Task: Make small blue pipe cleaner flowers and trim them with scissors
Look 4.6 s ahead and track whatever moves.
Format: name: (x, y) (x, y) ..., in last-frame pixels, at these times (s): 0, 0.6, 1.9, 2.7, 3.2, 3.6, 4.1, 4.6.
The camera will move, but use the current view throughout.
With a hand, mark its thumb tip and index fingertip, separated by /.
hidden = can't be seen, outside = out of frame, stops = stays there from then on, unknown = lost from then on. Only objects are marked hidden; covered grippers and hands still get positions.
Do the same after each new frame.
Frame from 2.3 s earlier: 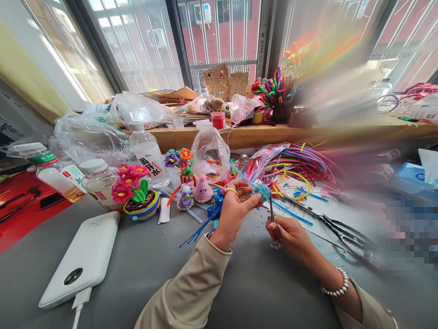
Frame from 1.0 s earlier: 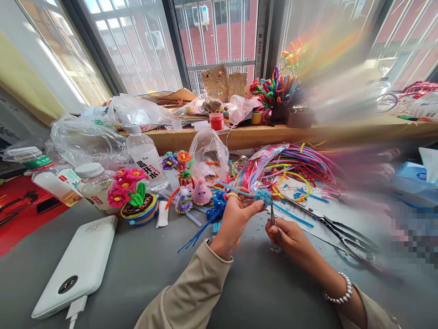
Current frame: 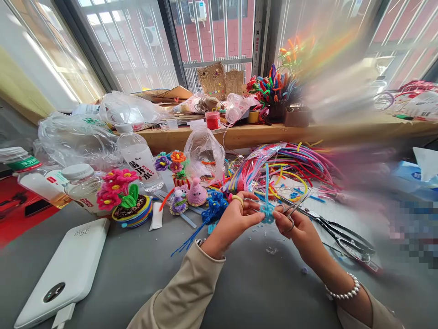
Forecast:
light blue pipe cleaner flower: (268, 212) (258, 202) (261, 204) (257, 202) (259, 203) (259, 204) (257, 204) (255, 202)
small silver scissors: (292, 208) (279, 210) (270, 227) (273, 218) (269, 225) stops
left hand: (267, 214)/(256, 200) (261, 202)/(246, 192) (263, 204)/(245, 194) (261, 202)/(242, 189) (263, 205)/(244, 190) (263, 204)/(244, 190) (261, 203)/(243, 190) (259, 202)/(242, 190)
right hand: (273, 213)/(275, 220) (274, 217)/(267, 233) (268, 241)/(269, 251) (271, 233)/(270, 244) (266, 240)/(271, 250) (271, 240)/(272, 254) (265, 239)/(279, 252) (264, 237)/(275, 255)

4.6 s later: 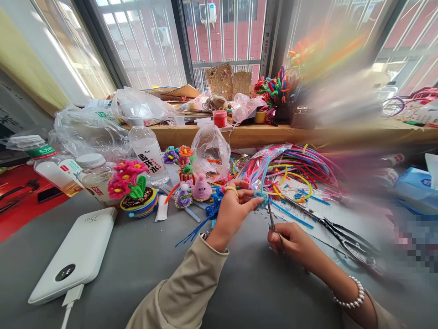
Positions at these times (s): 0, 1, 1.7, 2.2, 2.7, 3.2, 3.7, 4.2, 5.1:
light blue pipe cleaner flower: (261, 199) (259, 197) (261, 200) (260, 201) (258, 197) (269, 207) (271, 210) stops
small silver scissors: (272, 222) (276, 221) (275, 226) (275, 228) (277, 225) (279, 226) (283, 231) stops
left hand: (265, 199)/(248, 187) (262, 195)/(244, 184) (264, 200)/(248, 185) (264, 199)/(248, 186) (260, 195)/(245, 186) (270, 205)/(254, 192) (273, 210)/(258, 195) (272, 209)/(256, 196) (273, 208)/(254, 194)
right hand: (268, 233)/(278, 253) (269, 232)/(282, 249) (277, 243)/(285, 253) (271, 241)/(287, 254) (272, 234)/(288, 252) (284, 241)/(280, 250) (286, 245)/(280, 254) (280, 241)/(281, 252) (274, 240)/(277, 250)

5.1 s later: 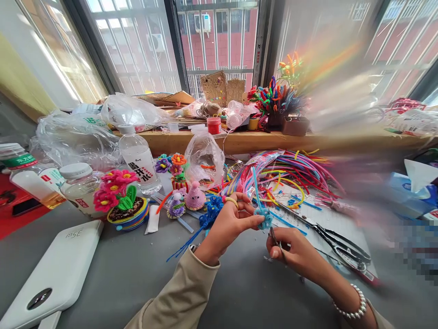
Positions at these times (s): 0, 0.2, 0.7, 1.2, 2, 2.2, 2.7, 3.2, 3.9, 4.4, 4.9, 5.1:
light blue pipe cleaner flower: (265, 219) (265, 218) (264, 217) (262, 216) (257, 209) (260, 213) (262, 214) (259, 214) (257, 211) (257, 213) (255, 209) (255, 209)
small silver scissors: (274, 240) (275, 240) (274, 240) (274, 238) (275, 229) (273, 234) (273, 234) (274, 235) stops
left hand: (267, 217)/(248, 202) (267, 217)/(248, 202) (265, 217)/(249, 202) (265, 216)/(248, 199) (259, 208)/(244, 196) (263, 210)/(247, 196) (265, 214)/(249, 199) (264, 214)/(247, 199) stops
right hand: (268, 251)/(272, 260) (269, 251)/(273, 260) (273, 253)/(269, 261) (274, 250)/(275, 262) (274, 242)/(276, 253) (276, 249)/(274, 254) (275, 250)/(276, 258) (270, 247)/(282, 258) (272, 252)/(274, 259) (274, 249)/(280, 265) (263, 248)/(289, 256) (273, 252)/(278, 259)

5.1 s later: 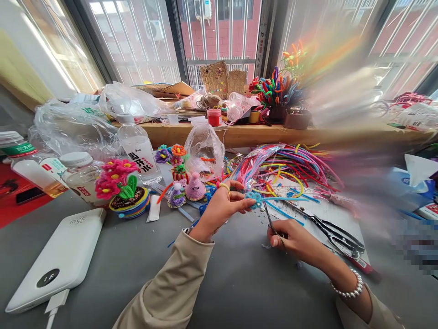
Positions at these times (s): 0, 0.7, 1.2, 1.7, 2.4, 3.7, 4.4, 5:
light blue pipe cleaner flower: (254, 199) (254, 200) (247, 190) (245, 185) (262, 209) (263, 219) (265, 215) (264, 214)
small silver scissors: (271, 226) (272, 228) (274, 231) (255, 240) stops
left hand: (260, 201)/(243, 189) (259, 202)/(243, 190) (250, 193)/(236, 183) (244, 187)/(232, 179) (266, 213)/(253, 197) (267, 223)/(253, 203) (270, 218)/(254, 199) (265, 216)/(254, 203)
right hand: (270, 239)/(275, 247) (260, 235)/(282, 250) (262, 238)/(273, 245) (262, 241)/(259, 242) (272, 221)/(267, 216) (269, 226)/(266, 226) (270, 217)/(270, 222) (268, 217)/(268, 212)

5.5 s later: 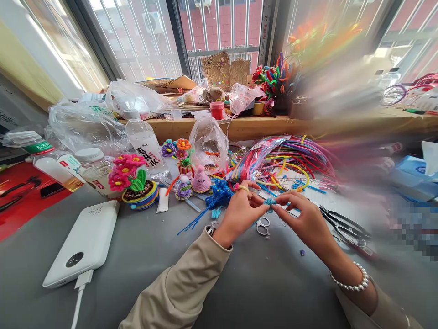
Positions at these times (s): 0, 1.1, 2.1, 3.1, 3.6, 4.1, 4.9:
left hand: (272, 208)/(260, 191) (271, 207)/(263, 184) (265, 208)/(263, 189) (265, 205)/(261, 190) (265, 205)/(263, 193) (270, 205)/(274, 200) (272, 204)/(262, 193)

